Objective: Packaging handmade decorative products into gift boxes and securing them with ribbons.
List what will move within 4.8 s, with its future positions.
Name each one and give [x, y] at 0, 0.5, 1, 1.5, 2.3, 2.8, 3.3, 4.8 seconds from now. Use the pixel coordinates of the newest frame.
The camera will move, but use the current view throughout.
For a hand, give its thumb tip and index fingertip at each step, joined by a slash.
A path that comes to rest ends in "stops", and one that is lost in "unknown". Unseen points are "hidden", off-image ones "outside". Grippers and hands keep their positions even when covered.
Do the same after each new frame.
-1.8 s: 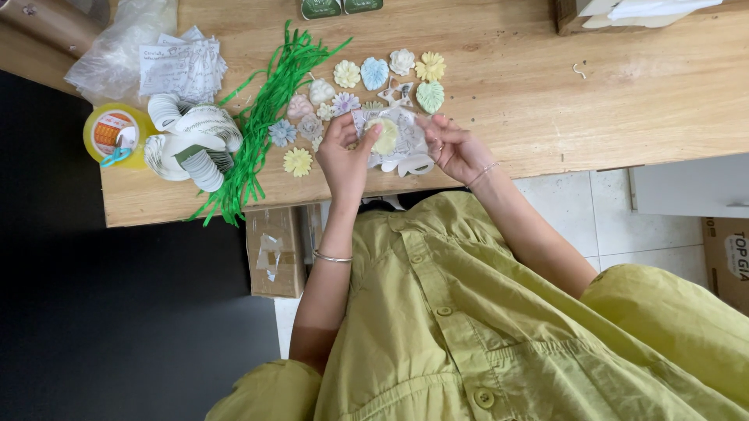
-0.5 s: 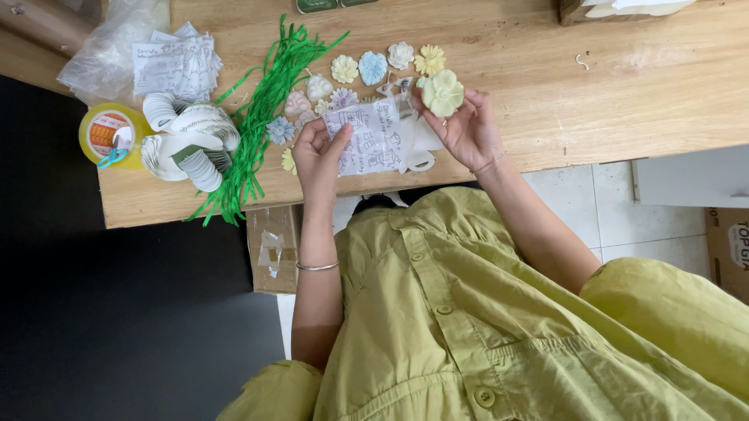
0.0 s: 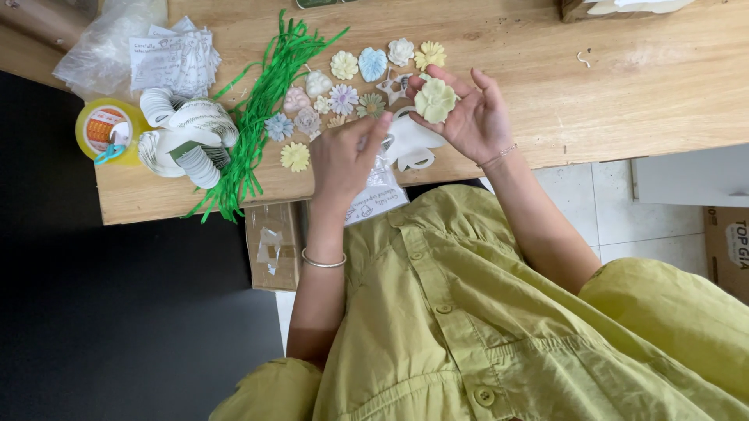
pale yellow-green flower candle: [434, 101] [436, 104] [433, 98] [432, 96] [422, 87] [421, 90] [425, 83] [417, 101]
clear plastic bag with printed card: [377, 195] [410, 175] [411, 173] [403, 172] [407, 164] [415, 167] [413, 179] [392, 178]
left hand: [378, 124]/[380, 132] [435, 109]/[426, 96] [421, 99]/[413, 98] [431, 108]/[411, 82] [410, 95]/[400, 87] [405, 90]/[405, 80] [424, 108]/[411, 64] [402, 96]/[431, 100]
right hand: [472, 71]/[430, 67] [469, 73]/[418, 77] [455, 87]/[430, 71] [458, 86]/[434, 71] [451, 87]/[433, 72] [431, 102]/[448, 69] [422, 111]/[449, 72] [411, 126]/[429, 75]

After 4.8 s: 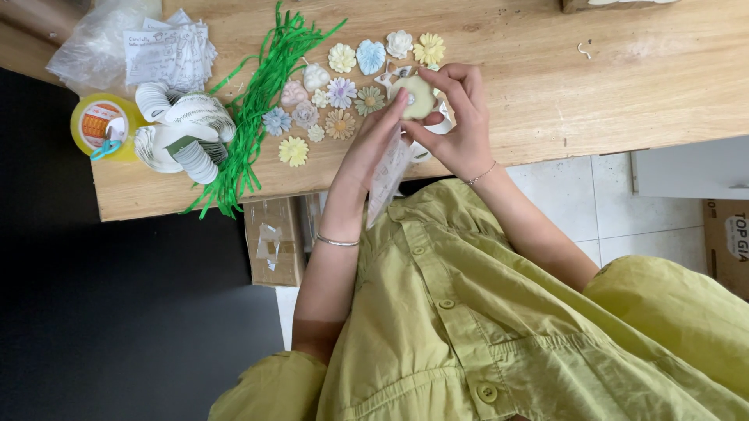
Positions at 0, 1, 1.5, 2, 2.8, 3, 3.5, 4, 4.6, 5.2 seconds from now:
pale yellow-green flower candle: [412, 97] [403, 88] [427, 113] [480, 53] [464, 52] stops
clear plastic bag with printed card: [387, 175] [385, 170] [407, 180] [406, 175] [391, 134] [390, 169] [330, 155] [108, 44] [96, 26] hidden
green and white paper gift box: [429, 134] [429, 134] [429, 134] [429, 134] [429, 134] [429, 134] [429, 134] [429, 134] [386, 117] [399, 104]
left hand: [396, 92]/[426, 96] [394, 97]/[390, 76] [434, 134]/[418, 86] [413, 110]/[398, 113] [337, 89]/[320, 84] [399, 142]/[362, 89] [302, 145]/[280, 141] [112, 60]/[82, 58] [127, 18]/[118, 27] [193, 146]/[139, 121]
right hand: [406, 122]/[424, 71] [422, 113]/[426, 85] [425, 125]/[427, 95] [467, 70]/[484, 38] [399, 146]/[395, 137] [394, 163]/[390, 157] [358, 138]/[358, 134] [317, 54]/[320, 43] [375, 131]/[378, 97] [388, 150]/[379, 140]

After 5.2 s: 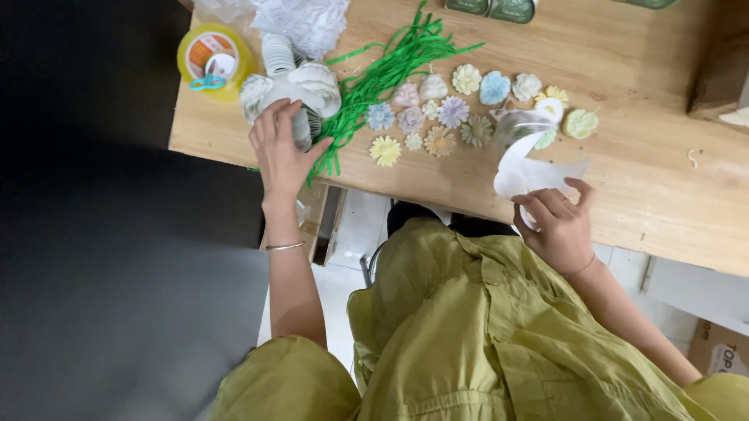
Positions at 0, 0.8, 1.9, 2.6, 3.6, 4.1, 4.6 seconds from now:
green and white paper gift box: [534, 170] [267, 125] [312, 112] [320, 96] stops
green and white paper gift box: [513, 8] [513, 8] [513, 8] [537, 3] [549, 182] [536, 183] [540, 183]
green ribbon: outside outside outside outside [548, 176] [537, 180] [543, 179]
left hand: [328, 139]/[297, 101] [295, 148]/[285, 136] [303, 141]/[297, 125] [433, 190]/[442, 183] [529, 200]/[542, 149] [518, 195]/[524, 165] [517, 196]/[523, 166]
right hand: [516, 212]/[513, 201] [301, 158]/[276, 148] [328, 148]/[319, 122] [551, 3]/outside [535, 180]/[537, 168] [536, 186]/[540, 183] [547, 181]/[545, 181]

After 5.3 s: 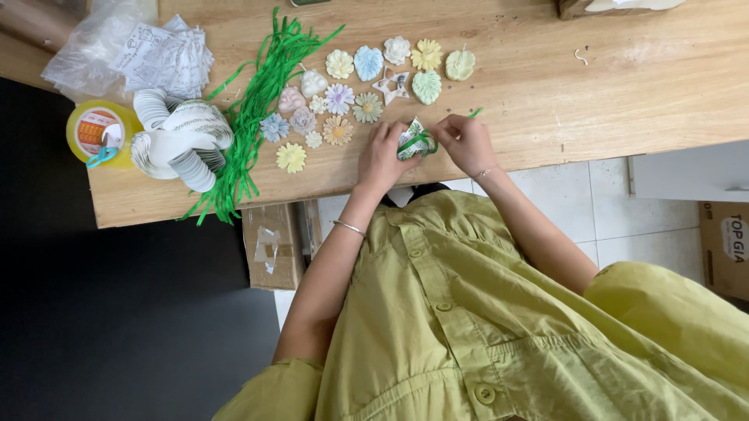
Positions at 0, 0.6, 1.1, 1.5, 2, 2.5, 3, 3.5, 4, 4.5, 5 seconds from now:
green and white paper gift box: [413, 140] [412, 140] [411, 138] [413, 139] [413, 139] [416, 138] [412, 141] [413, 139] [412, 140] [395, 156] [395, 156]
green ribbon: [424, 139] [422, 134] [422, 135] [448, 122] [436, 117] [424, 122] [441, 118] [424, 121] [501, 101] [307, 139] [229, 113]
left hand: [417, 157]/[404, 131] [416, 157]/[402, 130] [418, 157]/[401, 129] [417, 155]/[400, 128] [421, 157]/[400, 125] [423, 157]/[400, 123] [424, 160]/[402, 128] [426, 160]/[401, 121] [436, 163]/[394, 115] [306, 150]/[318, 148] [187, 170]/[181, 173]
right hand: [436, 128]/[438, 128] [438, 131]/[440, 120] [429, 141]/[437, 132] [486, 111]/[504, 85] [423, 132]/[425, 131] [438, 122]/[438, 121] [416, 136]/[420, 135] [425, 126]/[429, 126] [510, 65]/[501, 63] [327, 131]/[321, 123] [274, 46]/[275, 43]

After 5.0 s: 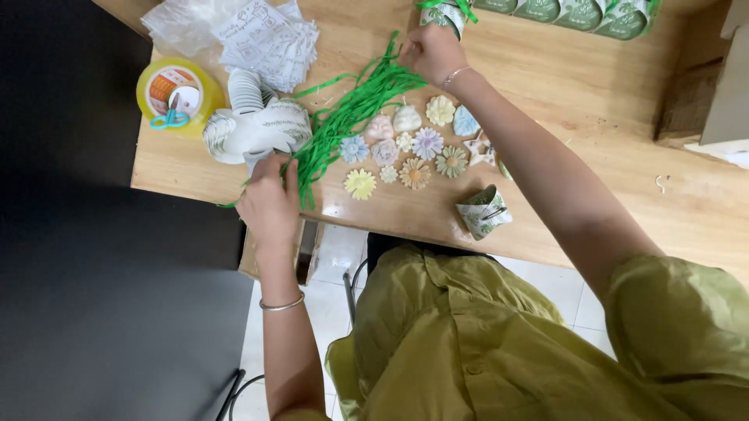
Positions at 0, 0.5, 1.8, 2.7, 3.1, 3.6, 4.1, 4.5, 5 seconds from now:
green and white paper gift box: [483, 213] [493, 202] [507, 211] [495, 216] [498, 208] [509, 207] [517, 213] [520, 218] [525, 217]
left hand: [294, 163]/[285, 162] [479, 196]/[462, 171] [503, 185]/[485, 186] [470, 195]/[468, 192] [467, 188]/[466, 184] [495, 198]/[485, 182] [479, 182]/[471, 183] [465, 201]/[477, 170] [473, 206]/[476, 163]
right hand: [404, 60]/[406, 58] [494, 129]/[490, 125] [512, 196]/[520, 190] [515, 186]/[521, 183] [489, 189]/[491, 199] [495, 185]/[505, 189] [511, 181]/[510, 183] [512, 187]/[512, 184] [474, 205]/[494, 188]

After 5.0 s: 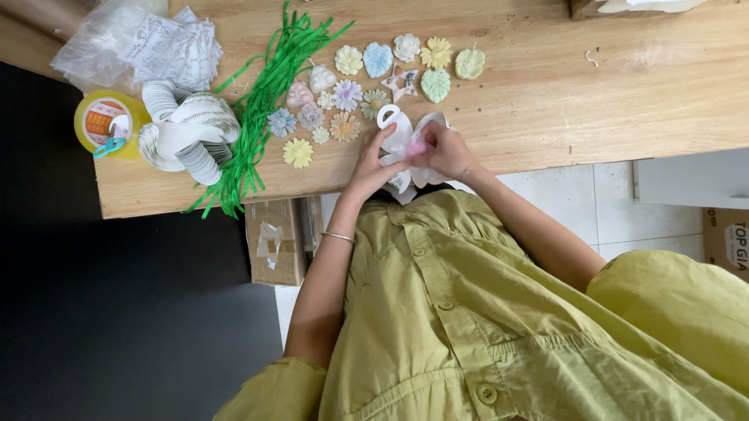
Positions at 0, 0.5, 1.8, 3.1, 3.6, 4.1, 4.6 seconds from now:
clear plastic bag with printed card: [415, 147] [424, 119] [417, 131] [413, 129] [316, 97] [273, 124] [263, 121]
pink flower candle: [415, 147] [436, 115] [409, 138] [405, 127] [421, 108] [429, 109] [420, 116]
left hand: [405, 165]/[394, 124] [417, 138]/[416, 127] [407, 140]/[400, 131] [393, 130]/[389, 116] [307, 128]/[266, 111] [281, 157]/[248, 129] [281, 150]/[217, 118]
right hand: [410, 165]/[425, 143] [428, 126]/[425, 117] [430, 135]/[419, 124] [418, 129]/[415, 122] [434, 112]/[430, 105] [440, 114]/[434, 92] [430, 128]/[428, 97]

